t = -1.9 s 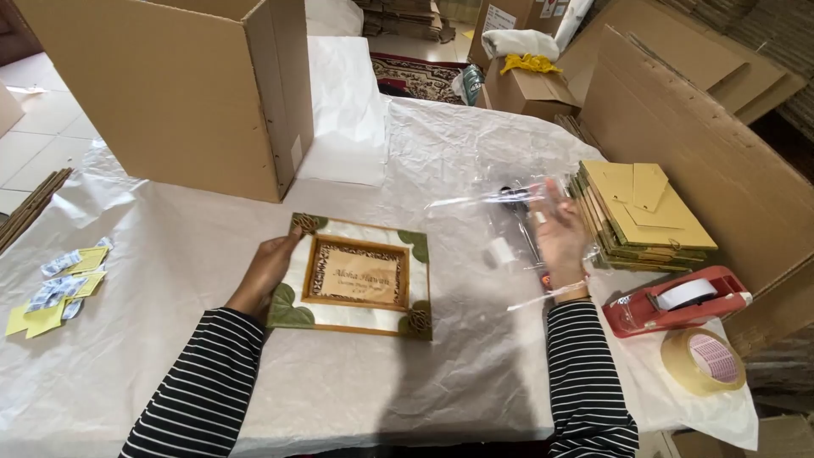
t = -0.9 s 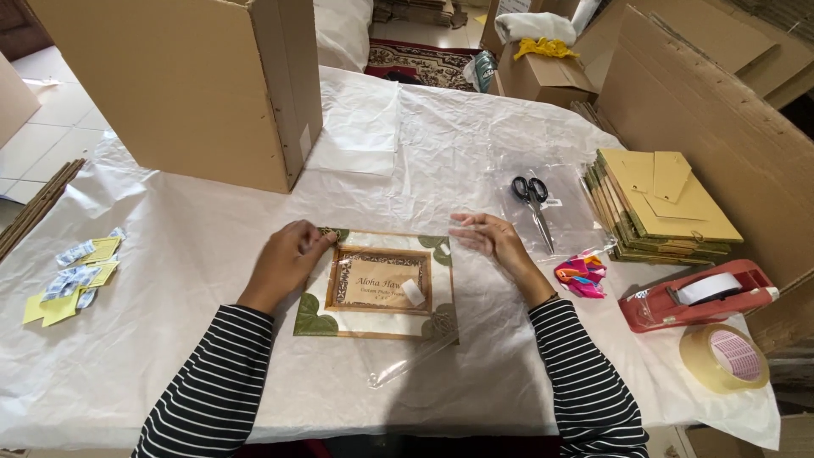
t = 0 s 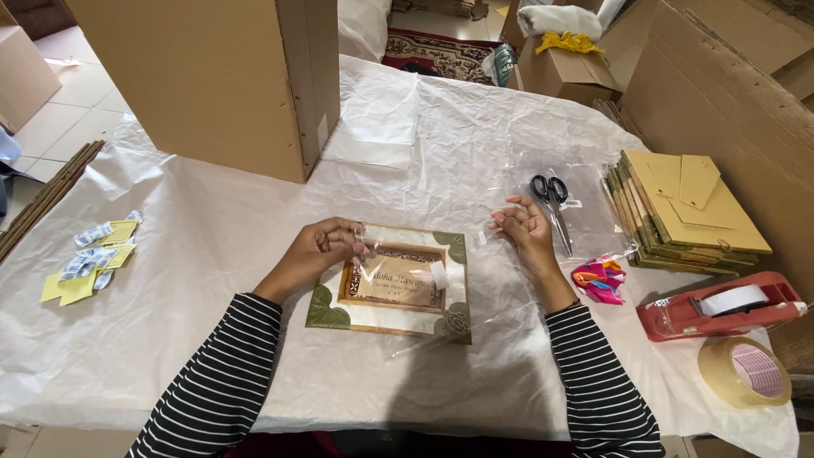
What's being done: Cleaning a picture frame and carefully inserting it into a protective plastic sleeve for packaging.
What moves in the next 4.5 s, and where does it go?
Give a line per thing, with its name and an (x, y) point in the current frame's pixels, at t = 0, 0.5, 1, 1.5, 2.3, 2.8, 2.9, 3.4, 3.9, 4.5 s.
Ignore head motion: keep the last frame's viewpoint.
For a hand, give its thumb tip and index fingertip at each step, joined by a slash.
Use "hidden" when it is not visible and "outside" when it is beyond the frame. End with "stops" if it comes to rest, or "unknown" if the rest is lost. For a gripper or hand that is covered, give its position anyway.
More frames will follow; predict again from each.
clear plastic sleeve: (426, 280) (427, 279) (421, 275) (421, 269) (387, 262) (343, 200) (337, 192) (334, 185) stops
left hand: (358, 251)/(364, 227) (351, 249)/(369, 208) (352, 237)/(359, 207) (348, 237)/(345, 205) (322, 211)/(321, 205) (249, 184)/(248, 179) (242, 186)/(242, 178) (231, 188)/(233, 180) (239, 186)/(239, 180) (237, 185)/(238, 180)
right hand: (499, 217)/(510, 198) (499, 215)/(510, 199) (488, 221)/(498, 204) (487, 221)/(496, 204) (470, 228)/(472, 220) (442, 258)/(452, 231) (440, 257)/(450, 231) (439, 262)/(451, 232) (434, 261)/(462, 244) (439, 259)/(467, 247)

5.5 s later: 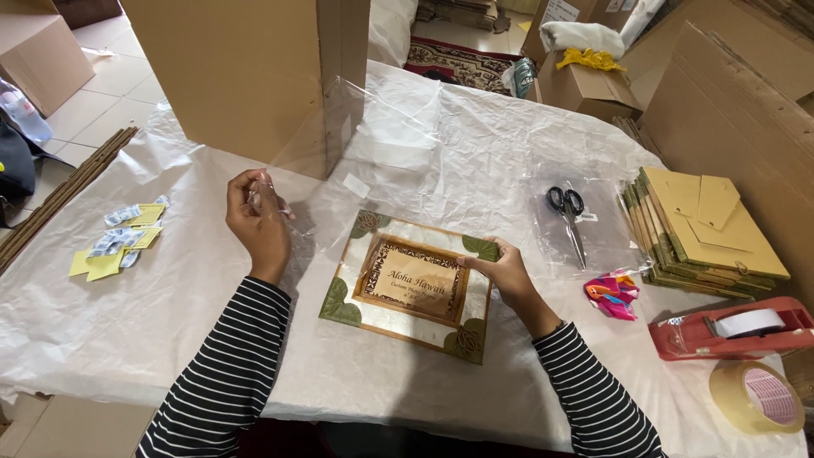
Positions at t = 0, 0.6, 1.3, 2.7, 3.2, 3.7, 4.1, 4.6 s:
picture frame with green leaf corners: (412, 282) (421, 279) (514, 232) hidden hidden (466, 372) (497, 346) (533, 358)
clear plastic sleeve: (356, 176) (358, 176) (356, 177) (389, 234) (383, 238) (383, 239) (344, 197) (385, 231)
left hand: (259, 178)/(262, 174) (267, 184)/(266, 178) (264, 188)/(263, 181) (337, 231)/(328, 236) (352, 259)/(348, 258) (376, 284)/(374, 284) (413, 248)/(418, 256) (484, 231)/(476, 233)
right hand: (455, 262)/(469, 242) (465, 252)/(483, 231) (580, 214)/(613, 194) unknown

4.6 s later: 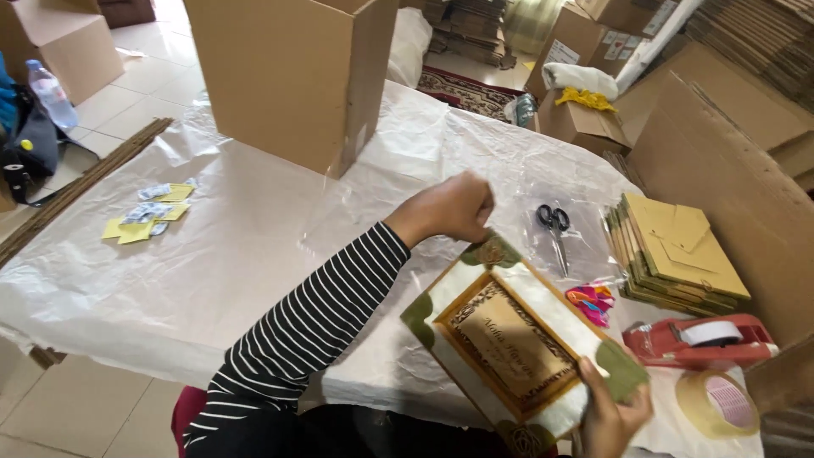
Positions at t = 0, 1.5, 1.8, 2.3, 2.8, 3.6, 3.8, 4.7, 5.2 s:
picture frame with green leaf corners: (511, 346) (500, 329) (499, 332) (496, 333) (497, 333) (498, 334) (497, 334) (496, 329) (494, 328)
clear plastic sleeve: (388, 223) (363, 255) (362, 253) (360, 256) (366, 254) (357, 260) (354, 265) (349, 269) (343, 274)
left hand: (475, 229)/(468, 230) (456, 240)/(470, 228) (453, 238)/(469, 227) (452, 240)/(467, 230) (437, 264)/(445, 245) (416, 256)/(440, 271) (427, 259)/(432, 268) (433, 257)/(423, 261) (423, 263)/(423, 260)
right hand: (584, 360)/(619, 347) (555, 314)/(566, 305) (554, 317)/(565, 308) (552, 316)/(563, 306) (551, 316)/(560, 307) (550, 316)/(560, 308) (550, 317)/(559, 309) (548, 309)/(563, 305) (547, 307)/(557, 300)

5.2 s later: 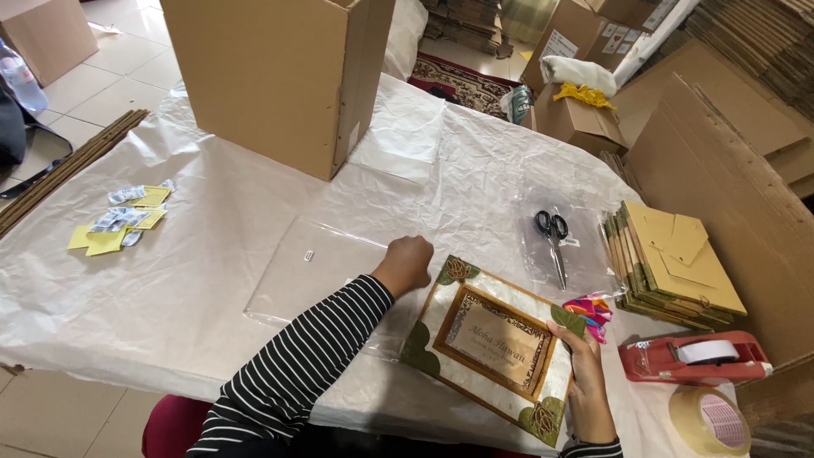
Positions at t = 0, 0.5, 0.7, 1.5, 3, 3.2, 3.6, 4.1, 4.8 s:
clear plastic sleeve: (334, 282) (334, 281) (344, 276) (347, 275) (350, 273) stops
left hand: (419, 272)/(419, 268) (418, 267)/(416, 269) (424, 262)/(418, 266) (425, 278)/(437, 254) (431, 262)/(432, 259) (433, 258)/(438, 252) (439, 262)/(441, 260) stops

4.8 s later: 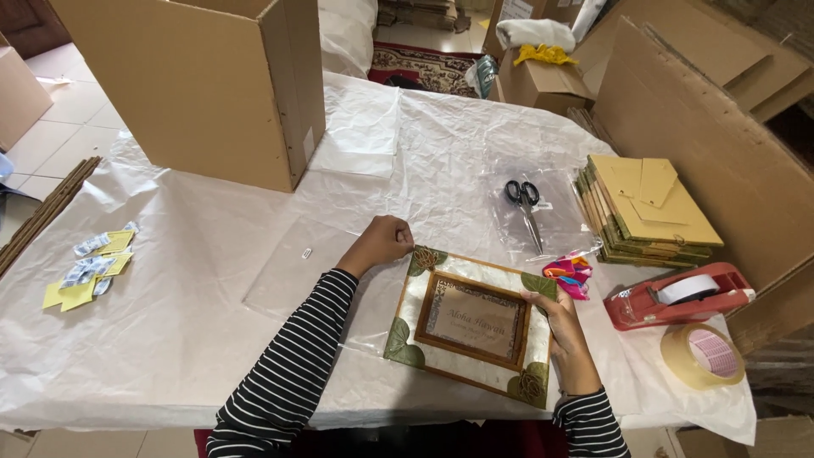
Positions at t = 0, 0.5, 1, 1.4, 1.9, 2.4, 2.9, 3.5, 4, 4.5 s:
picture frame with green leaf corners: (472, 321) (483, 321) (492, 328) (490, 329) (487, 333) (487, 330) (480, 326) (479, 327) (481, 328) (490, 332)
left hand: (414, 249)/(411, 246) (415, 250)/(412, 249) (414, 251)/(412, 250) (419, 258)/(420, 256) (420, 261)/(417, 258) (421, 268)/(420, 264) (420, 288)/(418, 263) (417, 282)/(414, 268) (404, 253)/(411, 254) (405, 256)/(405, 257)
right hand: (523, 293)/(531, 279) (532, 290)/(541, 277) (539, 293)/(544, 279) (534, 290)/(536, 279) (535, 294)/(538, 283) (558, 297)/(560, 288) (529, 296)/(534, 285) (529, 297)/(533, 288) (526, 294)/(530, 285) (537, 296)/(539, 288)

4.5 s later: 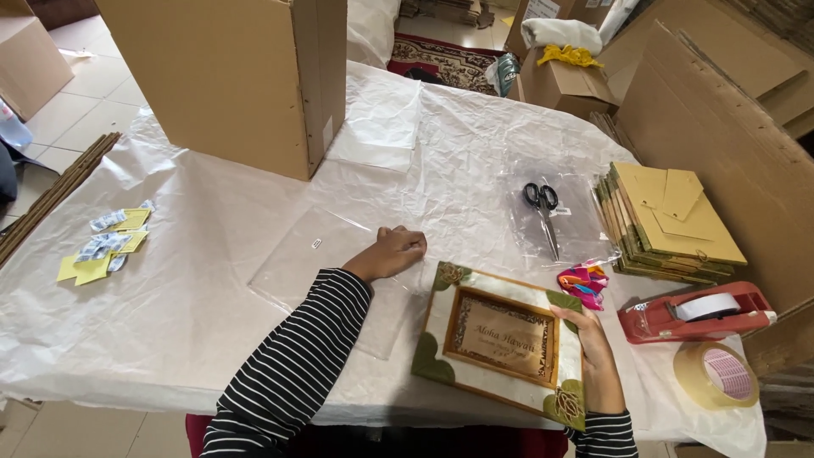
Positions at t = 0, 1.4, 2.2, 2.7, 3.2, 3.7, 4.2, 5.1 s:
picture frame with green leaf corners: (501, 338) (495, 338) (493, 360) (490, 368) (469, 364) (438, 362) stops
clear plastic sleeve: (334, 276) (327, 273) (317, 254) (374, 230) (374, 227) (393, 229) (415, 228) (423, 226)
left hand: (421, 256)/(421, 257) (412, 259)/(412, 254) (403, 270)/(411, 258) (430, 259)/(440, 267) (428, 271)/(436, 267) (443, 275)/(443, 278) (445, 279)/(461, 275) (441, 264)/(459, 264)
right hand: (552, 306)/(554, 297) (547, 307)/(555, 294) (555, 355)/(570, 327) (555, 369)/(577, 351) (514, 423)/(552, 419) (485, 403)/(506, 396) (463, 293)/(478, 275) (479, 269)/(475, 264)

